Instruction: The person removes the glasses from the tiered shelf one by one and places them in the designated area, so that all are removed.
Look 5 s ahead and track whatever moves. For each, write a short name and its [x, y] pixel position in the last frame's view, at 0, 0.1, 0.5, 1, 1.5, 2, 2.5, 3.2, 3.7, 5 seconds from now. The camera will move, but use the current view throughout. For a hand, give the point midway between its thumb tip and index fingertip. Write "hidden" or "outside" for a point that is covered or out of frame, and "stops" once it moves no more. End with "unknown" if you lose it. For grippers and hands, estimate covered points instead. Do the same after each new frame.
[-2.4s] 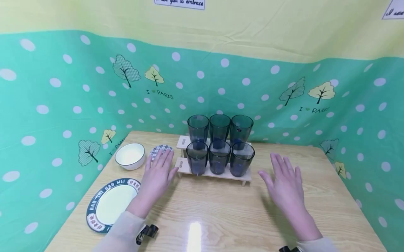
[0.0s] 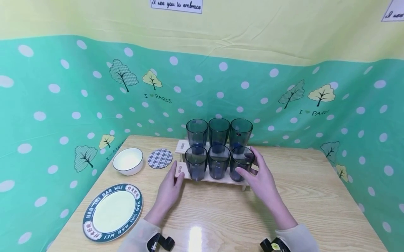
dark tinted drinking glass: [241, 163] [241, 163] [241, 164] [248, 164] [258, 160] [267, 157] stops
right hand: [242, 158] [242, 158] [242, 158] [249, 157] [260, 153] [270, 151] [270, 152] [266, 152] [265, 153] [260, 145]

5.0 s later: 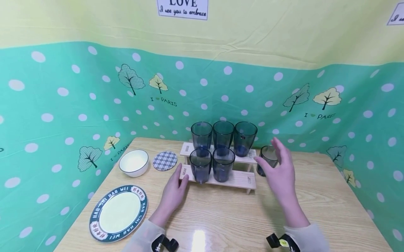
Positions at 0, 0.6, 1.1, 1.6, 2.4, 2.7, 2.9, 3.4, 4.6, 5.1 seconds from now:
dark tinted drinking glass: [223, 165] [223, 165] [223, 165] [223, 165] [223, 165] [225, 165] [229, 166] [249, 170] [294, 170] [293, 167]
right hand: [264, 147] [236, 153] [226, 159] [223, 161] [224, 161] [226, 161] [230, 162] [251, 166] [301, 166] [299, 163]

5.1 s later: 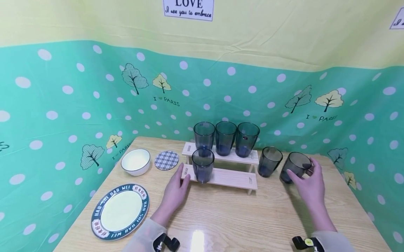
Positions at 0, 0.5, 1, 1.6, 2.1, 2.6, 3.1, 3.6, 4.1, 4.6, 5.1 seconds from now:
right hand: [301, 164] [297, 163] [295, 163] [299, 162] [295, 153] [268, 151] [235, 156] [213, 161] [205, 162] stops

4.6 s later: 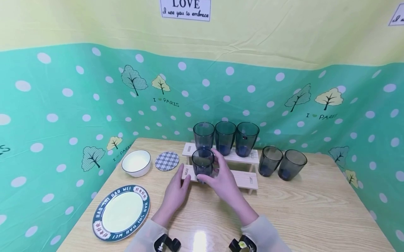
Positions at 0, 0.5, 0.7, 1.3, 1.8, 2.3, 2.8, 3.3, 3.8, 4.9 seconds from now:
dark tinted drinking glass: [203, 165] [203, 164] [203, 164] [210, 165] [228, 168] [251, 172] [270, 172] [288, 173] [307, 173] [316, 170]
right hand: [202, 162] [202, 162] [202, 161] [209, 163] [229, 167] [253, 168] [273, 167] [292, 169] [313, 170] [325, 166]

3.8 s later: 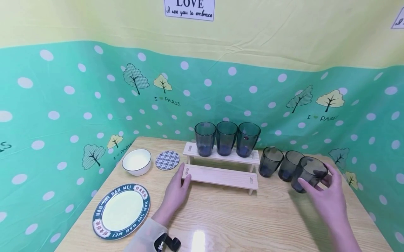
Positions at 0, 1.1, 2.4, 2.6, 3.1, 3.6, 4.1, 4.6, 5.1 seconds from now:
dark tinted drinking glass: [309, 174] [317, 171] stops
right hand: [314, 171] [326, 167] [328, 167] [329, 163] [310, 149] [282, 139] [260, 134] [252, 132] [250, 132]

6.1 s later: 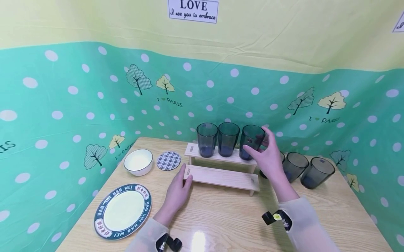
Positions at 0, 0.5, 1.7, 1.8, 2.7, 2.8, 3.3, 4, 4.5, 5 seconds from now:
dark tinted drinking glass: [251, 142] [257, 146] [279, 168] [279, 171] [278, 180] [277, 180] stops
right hand: [254, 135] [259, 138] [282, 162] [282, 164] [279, 175] [278, 175] [277, 177] [276, 178] [280, 174] [278, 160]

